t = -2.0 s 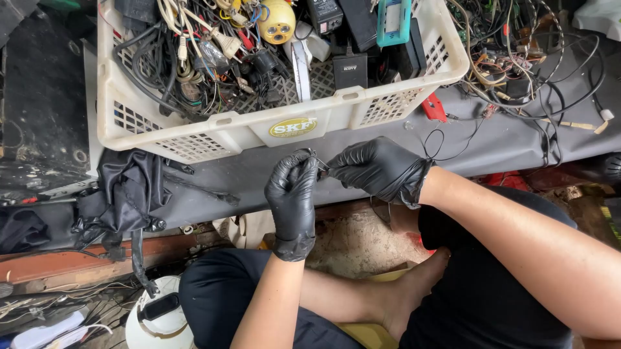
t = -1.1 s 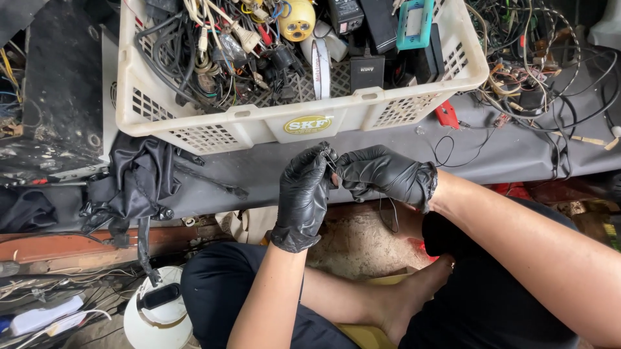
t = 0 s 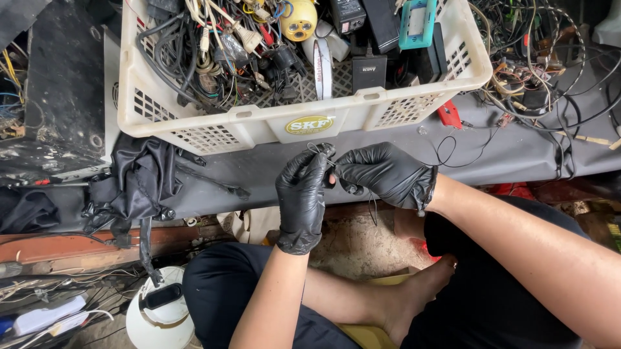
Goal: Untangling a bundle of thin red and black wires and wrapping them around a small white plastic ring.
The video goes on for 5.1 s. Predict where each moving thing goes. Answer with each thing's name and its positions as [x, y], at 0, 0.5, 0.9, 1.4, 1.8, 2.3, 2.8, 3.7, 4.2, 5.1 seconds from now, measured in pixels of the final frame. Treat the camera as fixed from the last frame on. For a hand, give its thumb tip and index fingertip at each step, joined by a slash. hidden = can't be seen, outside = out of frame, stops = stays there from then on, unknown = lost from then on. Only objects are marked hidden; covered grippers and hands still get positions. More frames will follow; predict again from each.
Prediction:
thin black wire bundle: [326, 159] [314, 156] [321, 153] [332, 157] [343, 171] [353, 177] [357, 175] [346, 157] [320, 157] [348, 167]
left hand: [324, 153]/[324, 147] [310, 151]/[308, 144] [324, 154]/[319, 147] [331, 159]/[326, 150] [346, 172]/[347, 167] [352, 179]/[355, 174] [356, 179]/[356, 176] [343, 168]/[337, 158] [315, 157]/[310, 146] [354, 167]/[344, 162]
right hand: [344, 169]/[339, 175] [343, 166]/[344, 165] [344, 166]/[342, 164] [344, 167]/[345, 160] [347, 162]/[341, 151] [367, 170]/[364, 167] [370, 171]/[379, 177] [358, 141]/[357, 140] [406, 157]/[402, 153] [364, 167]/[348, 152]

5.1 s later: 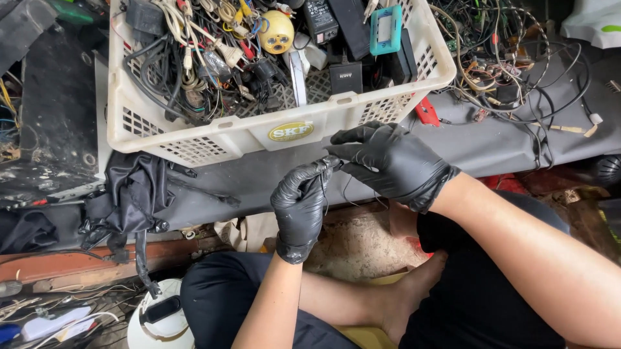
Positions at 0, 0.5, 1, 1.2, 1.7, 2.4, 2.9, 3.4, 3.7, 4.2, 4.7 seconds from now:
thin black wire bundle: [328, 167] [319, 162] [336, 168] [333, 169] [334, 168] [338, 176] [316, 164] [305, 170] [299, 171] [296, 181] [326, 178]
left hand: [335, 167]/[325, 163] [316, 164]/[312, 154] [332, 171]/[327, 164] [333, 170]/[325, 163] [330, 176]/[323, 168] [336, 173]/[334, 167] [312, 165]/[307, 159] [289, 159]/[292, 159] [284, 160]/[287, 156] [285, 157]/[285, 159] [327, 172]/[329, 171]
right hand: [343, 165]/[326, 152] [343, 156]/[340, 152] [342, 155]/[340, 159] [334, 157]/[336, 164] [332, 156]/[334, 162] [343, 157]/[356, 173] [331, 167]/[325, 167] [329, 182]/[330, 190] [343, 177]/[337, 173] [331, 203]/[329, 202] [345, 170]/[314, 160]

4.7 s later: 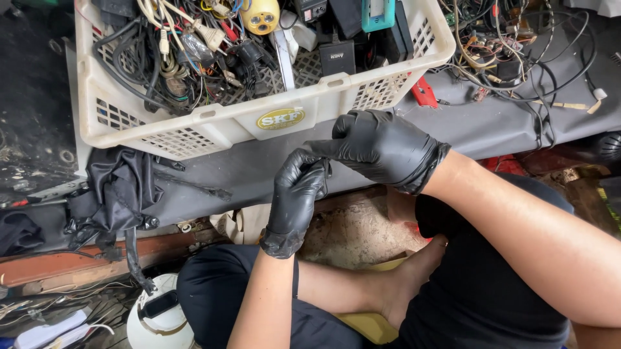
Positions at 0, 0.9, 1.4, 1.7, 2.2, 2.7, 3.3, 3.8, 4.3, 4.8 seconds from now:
thin black wire bundle: [323, 167] [327, 161] [325, 158] [324, 157] [324, 157] [327, 158] [291, 162] [281, 179] [296, 176] [316, 159]
left hand: [325, 160]/[326, 159] [321, 166]/[332, 167] [321, 167]/[329, 170] [321, 169]/[327, 156] [320, 165]/[325, 158] [327, 167]/[333, 164] [281, 162]/[287, 160] [257, 166]/[265, 179] [285, 168]/[298, 170] [310, 165]/[306, 149]
right hand: [344, 159]/[309, 148] [337, 148]/[340, 148] [333, 143]/[330, 138] [332, 148]/[333, 145] [331, 148]/[331, 150] [329, 148]/[328, 146] [320, 170]/[306, 164] [315, 196]/[319, 195] [313, 204]/[324, 203] [315, 181]/[339, 168]

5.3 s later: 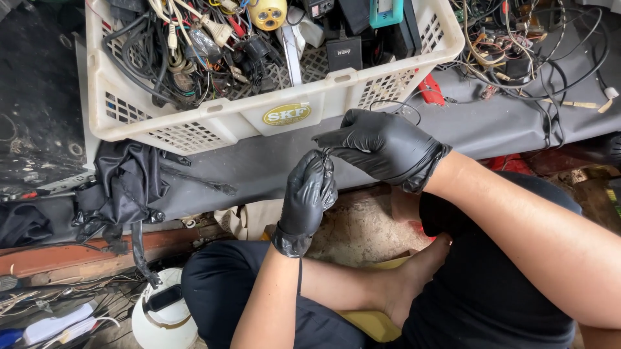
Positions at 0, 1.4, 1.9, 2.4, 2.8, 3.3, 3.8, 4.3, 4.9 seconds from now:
thin black wire bundle: [325, 158] [330, 156] [331, 153] [328, 156] [328, 155] [291, 154] [274, 160] [321, 168] [330, 165]
left hand: [322, 159]/[326, 176] [326, 168]/[337, 168] [327, 151]/[335, 156] [327, 150]/[334, 157] [328, 153]/[337, 159] [277, 151]/[287, 148] [264, 148]/[269, 169] [321, 168]/[330, 144] [330, 164]/[329, 148]
right hand: [331, 146]/[324, 140] [338, 138]/[337, 135] [342, 144]/[340, 155] [330, 145]/[331, 144] [329, 149]/[328, 145] [329, 165]/[319, 160] [327, 191]/[325, 189] [326, 156]/[326, 153] [328, 151]/[324, 145]

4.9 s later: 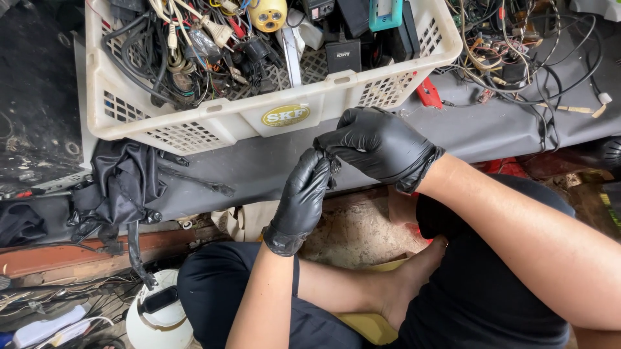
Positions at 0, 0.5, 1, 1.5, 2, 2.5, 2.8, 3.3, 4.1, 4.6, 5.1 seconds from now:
thin black wire bundle: [330, 165] [323, 153] [323, 155] [326, 153] [325, 155] [303, 151] [304, 152] [292, 158] [323, 168] [327, 163] [326, 156]
left hand: [330, 163]/[329, 148] [325, 165]/[322, 149] [319, 159]/[316, 150] [324, 159]/[329, 155] [327, 162]/[335, 166] [300, 158]/[312, 145] [303, 159]/[308, 143] [292, 173]/[272, 147] [311, 160]/[326, 156] [326, 162]/[336, 173] [329, 158]/[337, 155]
right hand: [329, 150]/[324, 144] [332, 134]/[326, 131] [330, 146]/[330, 150] [329, 143]/[336, 154] [327, 140]/[332, 149] [320, 161]/[313, 140] [318, 149]/[308, 138] [320, 170]/[316, 171] [321, 158]/[325, 147] [327, 151]/[333, 141] [333, 146]/[328, 142]

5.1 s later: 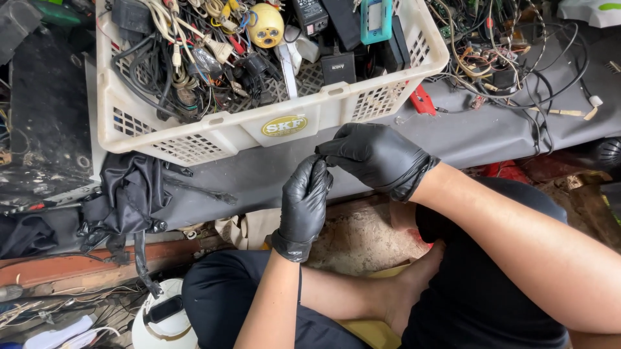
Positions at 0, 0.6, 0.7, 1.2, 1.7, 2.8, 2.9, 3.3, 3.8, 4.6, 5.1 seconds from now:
thin black wire bundle: [321, 165] [326, 171] [329, 167] [323, 167] [324, 170] [287, 154] [280, 154] [267, 157] [261, 157] [306, 164] [312, 163]
white ring (tape roll): [287, 70] [287, 70] [287, 70] [287, 70] [287, 70] [287, 70] [287, 70] [273, 74] [323, 123] [307, 156] [306, 156]
left hand: [325, 167]/[333, 165] [351, 170]/[338, 157] [342, 174]/[339, 167] [318, 175]/[325, 180] [316, 164]/[334, 175] [286, 175]/[293, 185] [278, 178]/[288, 186] [263, 178]/[281, 187] [270, 179]/[279, 186] [310, 193]/[293, 172] [314, 196]/[311, 177]
right hand: [327, 156]/[323, 151] [342, 153]/[334, 149] [342, 155]/[336, 151] [338, 155]/[332, 149] [335, 153]/[328, 151] [322, 88]/[285, 85] [319, 89]/[300, 93] [306, 96]/[306, 92] [361, 141]/[353, 132] [316, 178]/[330, 173] [309, 180]/[327, 177]

